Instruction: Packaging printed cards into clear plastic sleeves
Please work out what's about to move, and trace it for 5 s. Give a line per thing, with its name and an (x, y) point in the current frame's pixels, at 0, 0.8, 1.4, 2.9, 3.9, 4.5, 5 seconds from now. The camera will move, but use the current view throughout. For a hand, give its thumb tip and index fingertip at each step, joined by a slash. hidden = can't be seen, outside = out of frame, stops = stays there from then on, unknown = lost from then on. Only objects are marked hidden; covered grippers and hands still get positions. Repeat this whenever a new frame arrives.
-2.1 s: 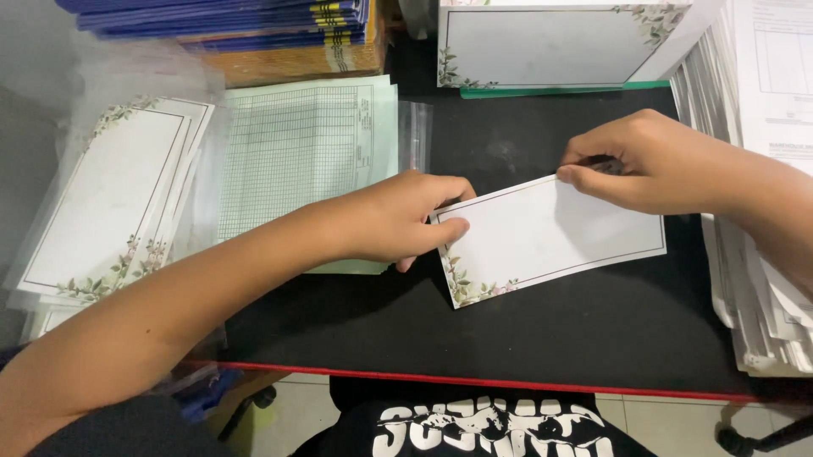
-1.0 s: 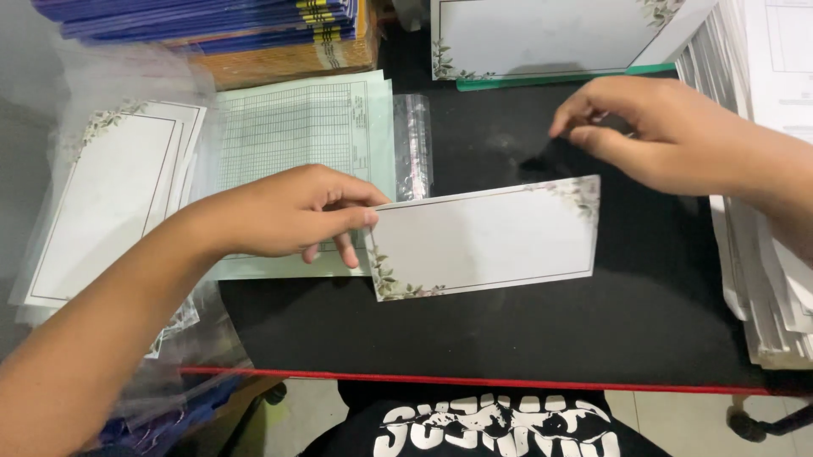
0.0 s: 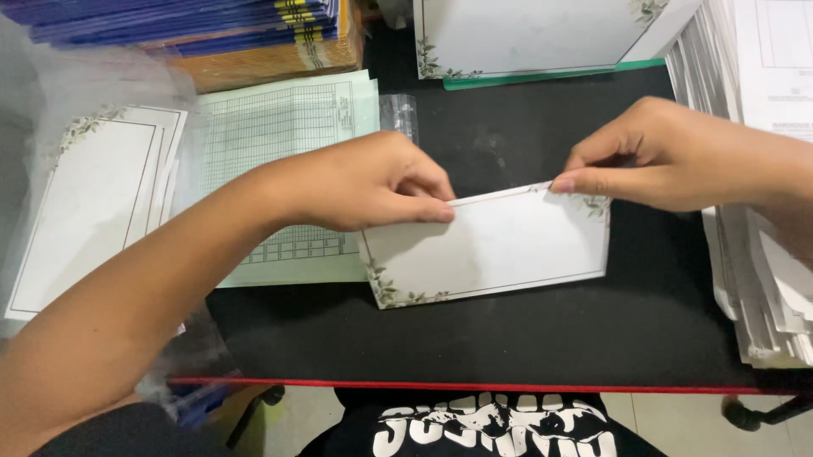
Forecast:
white floral-bordered card: (485, 244) (534, 133) (541, 135) (541, 135) (547, 138) (545, 77) (576, 87)
clear plastic sleeve: (371, 124) (371, 124) (397, 135) (511, 137) (503, 216) (444, 166) (422, 127)
left hand: (451, 219)/(450, 231) (376, 223)/(370, 149) (446, 235)/(429, 111) (513, 242)/(540, 141) (499, 225)/(521, 228) (425, 182)/(456, 174) (384, 153)/(426, 147)
right hand: (561, 194)/(577, 216) (557, 177)/(537, 121) (539, 184)/(515, 108) (574, 96)/(555, 119) (564, 178)/(612, 89) (611, 58)/(611, 65) (644, 46)/(634, 60)

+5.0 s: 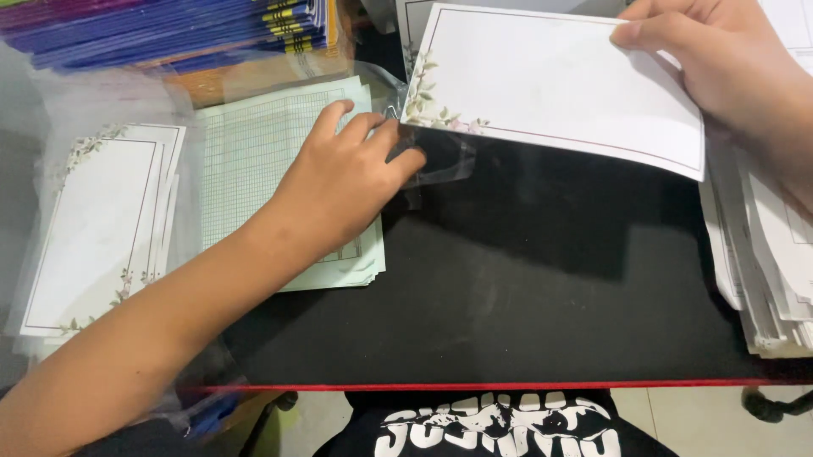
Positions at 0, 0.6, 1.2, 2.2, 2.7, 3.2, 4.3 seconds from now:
white floral-bordered card: (556, 84) (575, 164) (533, 168) (535, 136) (522, 154) (511, 155) (512, 146)
clear plastic sleeve: (400, 133) (396, 136) (397, 155) (377, 146) (381, 147) (381, 149) (370, 144)
left hand: (370, 159)/(410, 152) (363, 173)/(395, 167) (400, 215)/(423, 175) (360, 171)/(349, 177) (398, 189)/(395, 130) (387, 177)/(392, 136) (373, 159)/(384, 143)
right hand: (621, 39)/(612, 54) (587, 95)/(577, 120) (567, 119)/(548, 129) (570, 98)/(547, 110) (567, 118)/(551, 102) (566, 218)/(537, 107) (586, 182)/(539, 121)

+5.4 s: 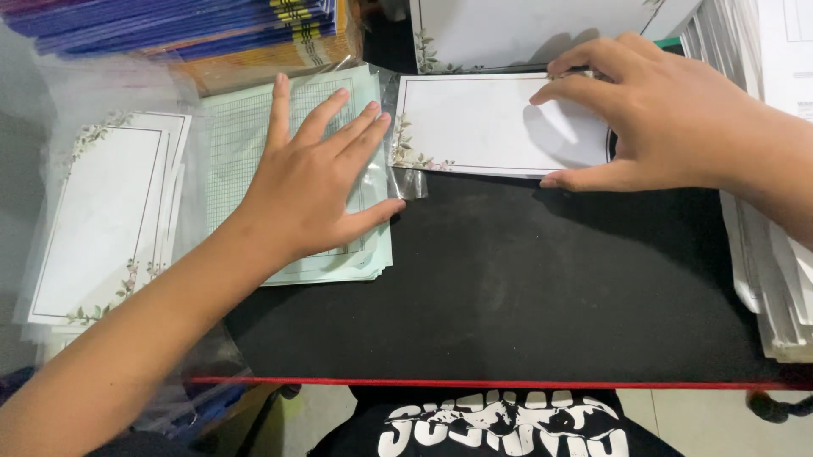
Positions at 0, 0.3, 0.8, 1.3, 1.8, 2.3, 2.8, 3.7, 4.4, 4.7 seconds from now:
white floral-bordered card: (503, 124) (495, 136) (501, 140) (490, 146) (509, 159) (522, 140) (529, 137) (495, 138) (446, 147) (481, 156)
clear plastic sleeve: (368, 132) (370, 140) (375, 137) (376, 145) (385, 141) (384, 136) (383, 134) (419, 140) (439, 147) (467, 150)
left hand: (403, 205)/(387, 119) (410, 210)/(399, 137) (418, 203)/(413, 126) (407, 211)/(408, 140) (390, 206)/(409, 128) (416, 198)/(420, 122) (388, 163)/(415, 105) (425, 153)/(466, 120) (451, 176)/(484, 134) (470, 178)/(515, 146)
right hand: (559, 186)/(540, 95) (550, 200)/(532, 115) (568, 203)/(538, 117) (556, 192)/(528, 120) (563, 139)/(536, 109) (577, 104)/(542, 104) (585, 102)/(545, 100) (580, 106)/(535, 85) (573, 153)/(525, 116) (590, 176)/(531, 115)

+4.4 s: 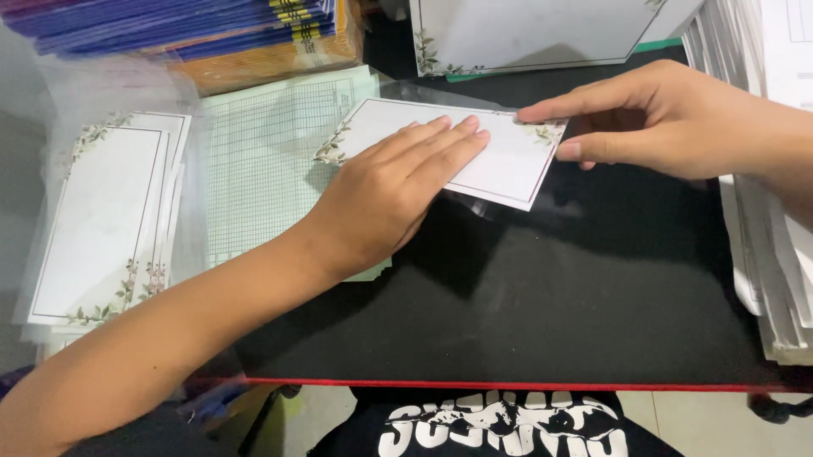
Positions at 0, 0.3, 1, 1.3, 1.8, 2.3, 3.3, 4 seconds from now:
white floral-bordered card: (442, 150) (477, 159) (445, 153) (455, 156) (447, 150) (438, 153) (439, 134) (443, 139)
clear plastic sleeve: (434, 150) (463, 153) (463, 161) (473, 164) (475, 169) (477, 179) (456, 139) (453, 140)
left hand: (447, 179)/(480, 137) (466, 181)/(511, 149) (512, 211)/(552, 184) (508, 213)/(553, 180) (514, 216)/(565, 187) (547, 237)/(596, 215) (449, 207)/(460, 148) (450, 205)/(405, 111)
right hand: (570, 155)/(522, 118) (586, 179)/(528, 118) (547, 186)/(533, 134) (552, 177)/(532, 133) (549, 177)/(530, 133) (563, 164)/(533, 137) (561, 158)/(528, 154) (557, 148)/(563, 79)

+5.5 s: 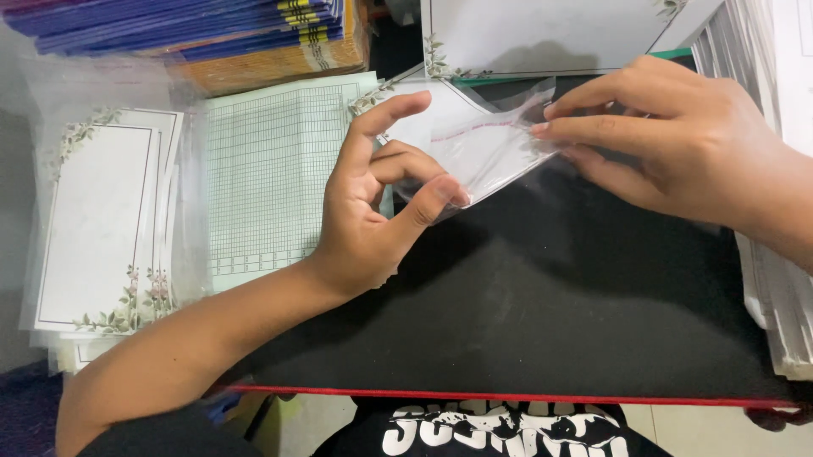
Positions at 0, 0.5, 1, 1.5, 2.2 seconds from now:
white floral-bordered card: (452, 137) (454, 136) (457, 138) (453, 144) (473, 153)
clear plastic sleeve: (460, 140) (458, 138) (460, 139) (458, 148) (480, 157)
left hand: (455, 182)/(427, 104) (481, 229)/(441, 154) (469, 214)/(467, 198) (475, 210)/(481, 185) (496, 247)/(505, 215)
right hand: (567, 150)/(543, 135) (582, 129)/(557, 119) (588, 118)/(562, 114) (581, 138)/(551, 130) (595, 142)/(567, 135)

